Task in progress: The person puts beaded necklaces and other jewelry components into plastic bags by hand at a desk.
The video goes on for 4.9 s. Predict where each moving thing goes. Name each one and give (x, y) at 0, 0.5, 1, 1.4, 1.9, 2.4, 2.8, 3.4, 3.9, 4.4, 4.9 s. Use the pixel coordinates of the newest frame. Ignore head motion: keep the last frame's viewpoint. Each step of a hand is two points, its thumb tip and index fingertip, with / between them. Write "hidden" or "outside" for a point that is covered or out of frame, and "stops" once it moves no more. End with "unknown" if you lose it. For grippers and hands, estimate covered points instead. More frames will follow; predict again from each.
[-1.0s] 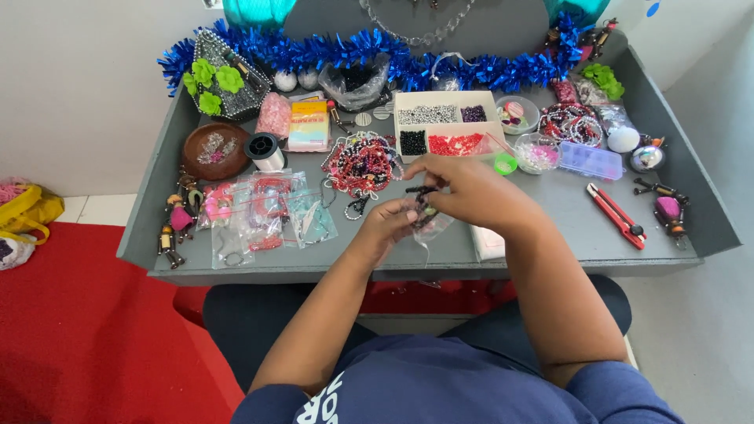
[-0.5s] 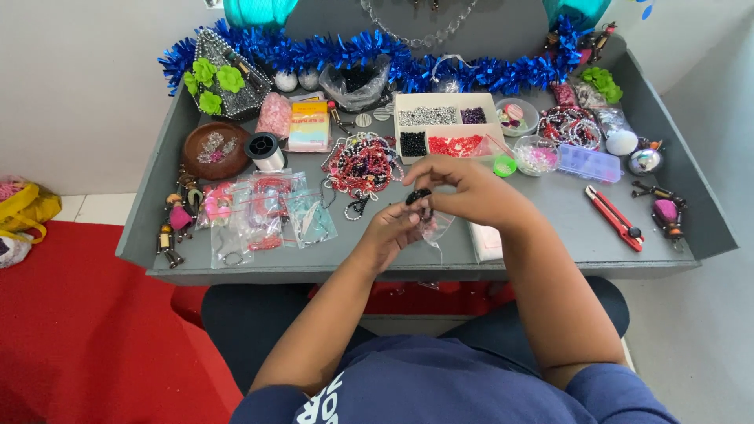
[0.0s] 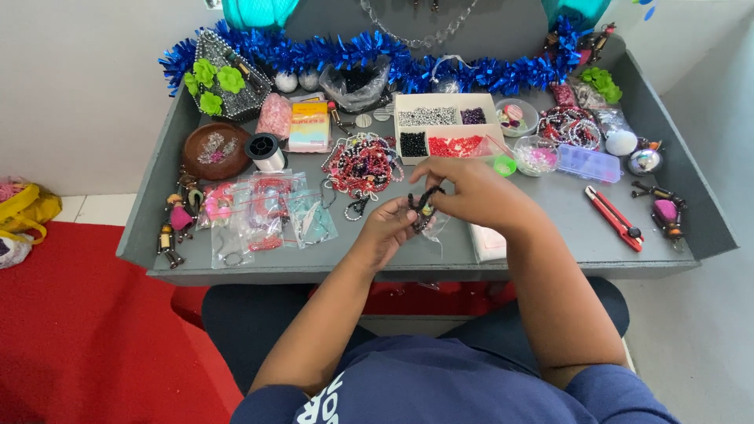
black beaded necklace: (424, 208) (427, 204) (424, 209) (417, 224) (411, 222) (423, 219) (428, 222) (369, 204) (288, 244) stops
small clear zip bag: (430, 221) (433, 217) (430, 221) (426, 225) (419, 214) (426, 209) (430, 218) (379, 195) (287, 234) stops
small clear zip bag: hidden hidden hidden hidden hidden hidden hidden (494, 223) (494, 223) (492, 217) (432, 216)
left hand: (419, 211)/(419, 201) (422, 214)/(419, 200) (424, 215)/(421, 200) (427, 219)/(423, 201) (414, 203)/(413, 186) (400, 188)/(403, 187) (421, 202)/(420, 203) (356, 177)/(357, 185) (263, 188)/(238, 172) (349, 184)/(350, 174) (385, 205)/(405, 212)
right hand: (437, 198)/(412, 178) (445, 187)/(432, 182) (431, 199)/(415, 187) (427, 208)/(407, 188) (433, 198)/(430, 192) (440, 191)/(437, 188) (423, 205)/(424, 202) (482, 184)/(478, 179) (501, 213)/(514, 208) (513, 219)/(509, 205) (447, 204)/(444, 181)

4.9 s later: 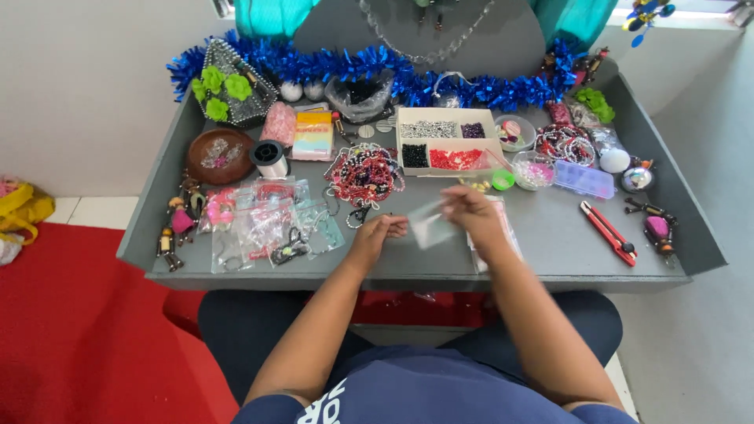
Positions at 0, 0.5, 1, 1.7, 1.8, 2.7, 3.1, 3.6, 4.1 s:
small clear zip bag: (432, 224) (395, 233) (405, 252) (404, 253) (401, 251) (404, 254) (403, 252) (403, 249) (402, 243)
left hand: (386, 213)/(404, 220) (389, 223)/(392, 218) (402, 227)/(405, 228) (405, 227)/(407, 232) (397, 218)/(408, 233) (400, 228)/(404, 223) (396, 230)/(405, 230) (402, 229)/(405, 230) (403, 224)/(402, 233)
right hand: (446, 213)/(444, 190) (410, 230)/(406, 222) (410, 222)/(410, 222) (409, 224)/(410, 226) stops

